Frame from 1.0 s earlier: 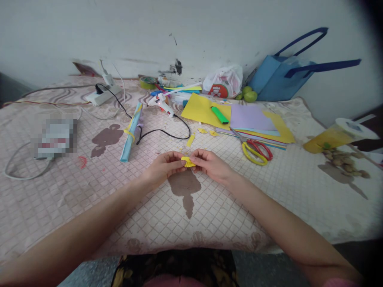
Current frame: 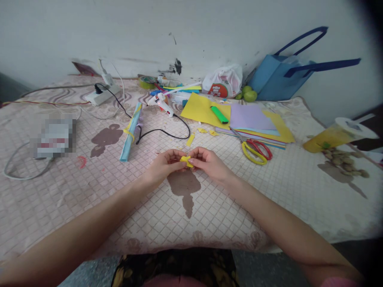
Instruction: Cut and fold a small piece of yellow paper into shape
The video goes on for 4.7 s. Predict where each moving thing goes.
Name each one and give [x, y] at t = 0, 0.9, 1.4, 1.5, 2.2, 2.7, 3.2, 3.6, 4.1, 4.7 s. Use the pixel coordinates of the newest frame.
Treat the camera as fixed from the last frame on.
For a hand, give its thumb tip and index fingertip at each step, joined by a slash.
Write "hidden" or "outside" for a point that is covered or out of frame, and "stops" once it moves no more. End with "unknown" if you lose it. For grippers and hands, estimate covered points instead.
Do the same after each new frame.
left hand: [189, 163]/[187, 157] [184, 158]/[182, 154] [185, 156]/[183, 154] [185, 157]/[183, 154] [185, 158]/[182, 153] [186, 160]/[181, 155] [185, 159]/[180, 155] [186, 161]/[180, 154] [181, 158]/[178, 151] [185, 159]/[180, 152]
right hand: [187, 160]/[190, 159] [191, 155]/[191, 152] [190, 157]/[192, 153] [190, 157]/[192, 154] [191, 156]/[193, 154] [189, 161]/[189, 160] stops

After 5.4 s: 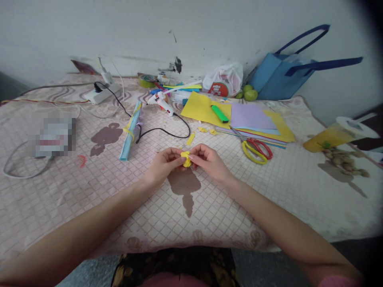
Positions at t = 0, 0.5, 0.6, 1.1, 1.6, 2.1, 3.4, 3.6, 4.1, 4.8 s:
right hand: [189, 156]/[192, 157] [188, 158]/[190, 153] [189, 156]/[189, 152] [189, 160]/[187, 152] [193, 162]/[189, 160] [190, 161]/[190, 155] [190, 160]/[186, 159] [190, 160]/[185, 161] [190, 159]/[186, 161] [189, 161]/[185, 157]

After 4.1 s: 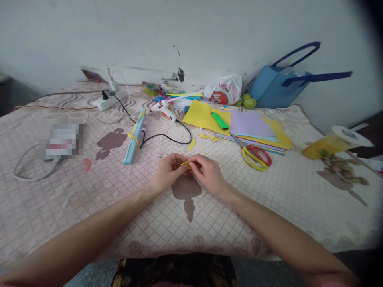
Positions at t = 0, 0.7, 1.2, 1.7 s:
left hand: [192, 166]/[188, 163] [189, 167]/[185, 160] [190, 159]/[185, 156] [188, 160]/[185, 156]
right hand: [192, 164]/[188, 166] [190, 166]/[187, 162] [210, 135]/[209, 136] [205, 136]/[205, 137]

